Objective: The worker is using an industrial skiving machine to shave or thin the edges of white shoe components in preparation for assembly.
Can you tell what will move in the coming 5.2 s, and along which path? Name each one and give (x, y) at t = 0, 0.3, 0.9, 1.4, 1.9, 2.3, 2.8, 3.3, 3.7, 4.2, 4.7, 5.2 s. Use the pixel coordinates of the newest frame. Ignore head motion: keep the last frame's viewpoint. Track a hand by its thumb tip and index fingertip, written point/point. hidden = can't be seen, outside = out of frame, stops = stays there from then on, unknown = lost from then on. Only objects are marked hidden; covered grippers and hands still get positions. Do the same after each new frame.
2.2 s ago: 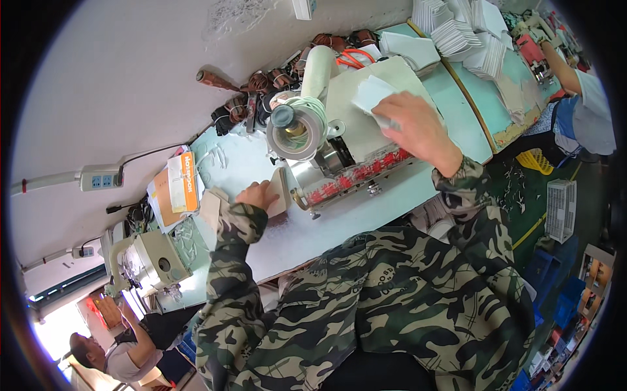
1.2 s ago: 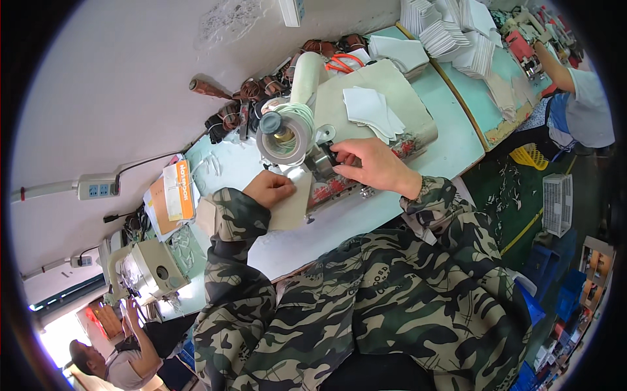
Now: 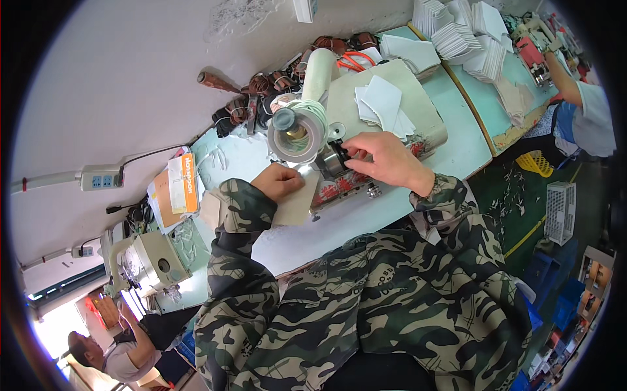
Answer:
white and beige shoe piece: (297, 198) (303, 191) (396, 105) (392, 103) (392, 103) (392, 103) hidden hidden hidden hidden hidden hidden
white and beige shoe piece: hidden hidden hidden hidden (305, 198) (325, 181) (386, 101) (386, 102) (394, 105) (394, 105) hidden hidden
white and beige shoe piece: hidden hidden hidden hidden hidden hidden hidden hidden (278, 198) (318, 188) (384, 104) (384, 96)
left hand: (300, 184)/(298, 188) (305, 181)/(305, 183) (283, 192)/(277, 180) (278, 195)/(272, 190) (313, 184)/(314, 187) (326, 166)/(324, 167) (266, 156)/(255, 151) (287, 191)/(283, 182) (270, 192)/(270, 189) (315, 172)/(315, 168) (286, 194)/(279, 188) (285, 194)/(281, 186)
right hand: (352, 164)/(348, 148) (356, 167)/(351, 141) (399, 132)/(396, 99) (375, 147)/(379, 114) (348, 175)/(346, 156) (360, 169)/(352, 144) (384, 119)/(382, 109) (384, 128)/(388, 85) (379, 164)/(379, 140) (355, 166)/(353, 145) (394, 143)/(392, 124) (388, 123)/(382, 75)

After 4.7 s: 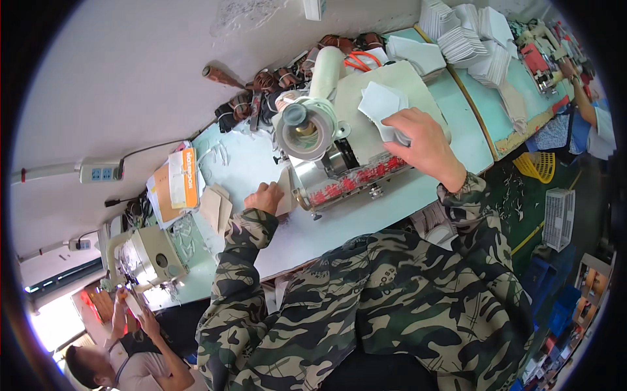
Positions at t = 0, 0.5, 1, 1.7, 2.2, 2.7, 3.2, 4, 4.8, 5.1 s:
white and beige shoe piece: hidden hidden (295, 213) (391, 95) (389, 101) hidden hidden hidden hidden hidden
white and beige shoe piece: hidden hidden hidden hidden (299, 206) (384, 95) (381, 96) (392, 103) (392, 103) hidden
white and beige shoe piece: hidden hidden hidden hidden hidden hidden hidden (273, 209) (352, 176) (385, 100)
left hand: (282, 196)/(274, 191) (281, 196)/(276, 189) (295, 197)/(295, 200) (276, 188)/(268, 183) (298, 193)/(297, 194) (267, 173)/(262, 162) (280, 198)/(273, 187) (273, 194)/(278, 191) (279, 168)/(274, 163) (277, 198)/(272, 190)
right hand: (391, 144)/(389, 124) (384, 123)/(378, 74) (364, 154)/(361, 131) (402, 123)/(400, 105) (357, 165)/(356, 149) (383, 138)/(375, 107) (380, 123)/(383, 77) (358, 163)/(355, 141) (363, 165)/(357, 151) (382, 148)/(387, 139)

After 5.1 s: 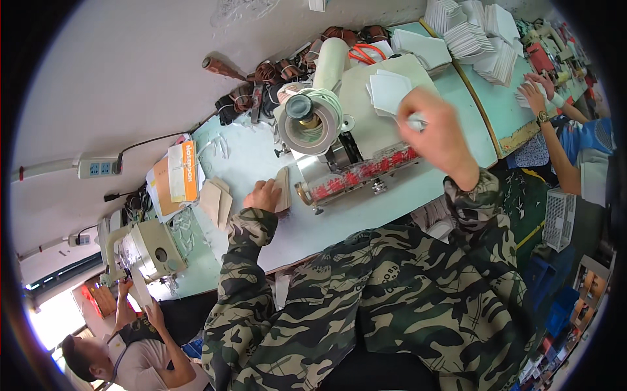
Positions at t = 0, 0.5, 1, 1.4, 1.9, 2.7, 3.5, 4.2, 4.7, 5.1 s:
white and beige shoe piece: hidden hidden (308, 205) (306, 192) (333, 177) (419, 97) stops
white and beige shoe piece: hidden hidden hidden hidden hidden (271, 201) (392, 87) (392, 93) hidden hidden
white and beige shoe piece: hidden hidden hidden hidden hidden hidden hidden (305, 192) (396, 86) (395, 91)
left hand: (278, 192)/(273, 184) (279, 195)/(271, 189) (311, 187)/(315, 189) (320, 174)/(312, 179) (324, 166)/(319, 175) (271, 190)/(273, 188) (276, 189)/(269, 175) (314, 172)/(312, 172) (260, 188)/(257, 182) (265, 199)/(257, 190)
right hand: (387, 142)/(392, 133) (342, 201)/(342, 189) (344, 179)/(344, 167) (348, 162)/(346, 140) (360, 159)/(353, 145) (383, 146)/(385, 130) (402, 121)/(396, 81) (350, 173)/(343, 144) (410, 118)/(410, 102) (371, 153)/(370, 135)

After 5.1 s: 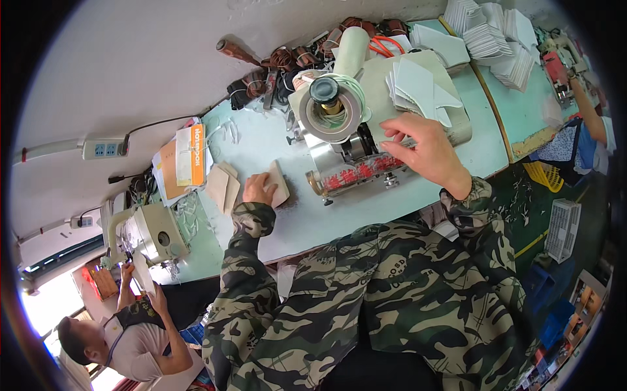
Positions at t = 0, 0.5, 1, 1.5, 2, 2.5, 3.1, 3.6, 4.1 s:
white and beige shoe piece: hidden (285, 184) (315, 175) (404, 78) (402, 82) (417, 86) hidden hidden hidden
white and beige shoe piece: hidden hidden hidden hidden hidden (317, 177) (405, 62) (414, 81) (414, 81)
left hand: (274, 185)/(266, 175) (287, 183)/(284, 174) (316, 163)/(315, 160) (256, 147)/(260, 130) (287, 188)/(283, 177) (313, 169)/(314, 166) (274, 167)/(268, 156) (277, 183)/(275, 175) (308, 165)/(307, 171)
right hand: (388, 144)/(388, 126) (382, 158)/(382, 142) (372, 159)/(371, 145) (420, 112)/(418, 83) (399, 99)/(412, 54) (365, 166)/(364, 143) (424, 104)/(423, 87) (384, 155)/(382, 135) (360, 177)/(361, 161)

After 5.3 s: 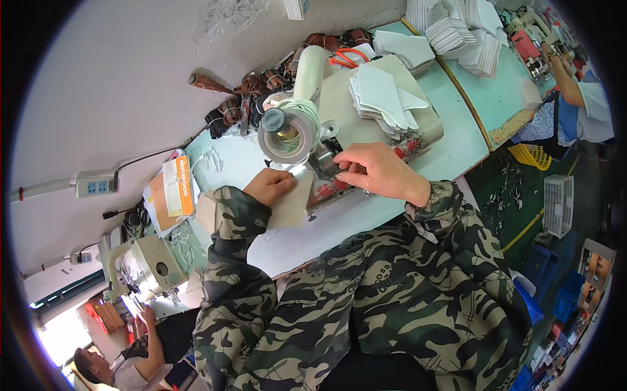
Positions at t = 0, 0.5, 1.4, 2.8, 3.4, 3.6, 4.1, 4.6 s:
white and beige shoe piece: (291, 201) (318, 178) (376, 88) hidden hidden hidden hidden hidden
white and beige shoe piece: hidden hidden (276, 206) (371, 72) hidden hidden hidden hidden
stack of skived shoe pieces: hidden hidden (384, 107) (384, 107) (406, 92) (362, 99) (363, 120) (450, 150)
left hand: (294, 182)/(294, 190) (310, 169)/(304, 166) (271, 196)/(264, 195) (307, 184)/(306, 196) (380, 150)/(359, 118) (361, 128)/(327, 96) (358, 109)/(348, 96) (260, 214)/(262, 204)
right hand: (343, 178)/(342, 164) (349, 158)/(336, 132) (338, 198)/(337, 184) (386, 114)/(380, 92) (410, 110)/(406, 84) (377, 120)/(380, 99) (362, 132)/(377, 99) (459, 148)/(474, 144)

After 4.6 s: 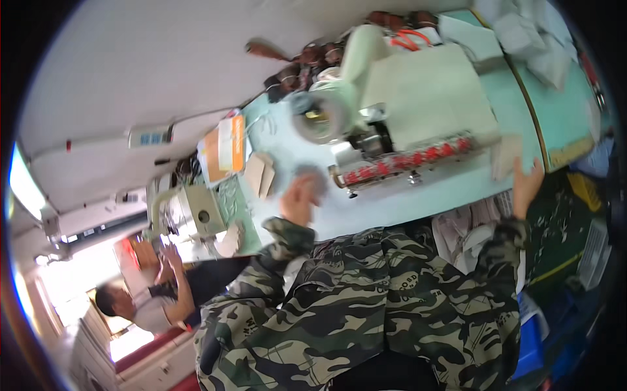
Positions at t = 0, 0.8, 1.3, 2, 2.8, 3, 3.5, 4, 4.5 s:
stack of beige shoe pieces: (260, 174) (280, 189) (288, 205) (307, 211) (330, 190) stops
white and beige shoe piece: hidden hidden hidden hidden hidden (317, 183) (387, 156) (442, 110) (442, 110)
left hand: (307, 184)/(311, 175) (296, 199)/(282, 185) (300, 208)/(279, 186) (315, 211)/(297, 186) (321, 191)/(316, 177) (320, 196)/(319, 198) (355, 150)/(358, 139) (313, 191)/(309, 185) (315, 189)/(314, 178)
right hand: (521, 159)/(536, 159) (297, 188)/(293, 160) (311, 216)/(300, 186) (325, 218)/(315, 193) (379, 209)/(385, 191) (393, 204)/(395, 186) (407, 150)/(399, 137) (399, 225)/(392, 210) outside

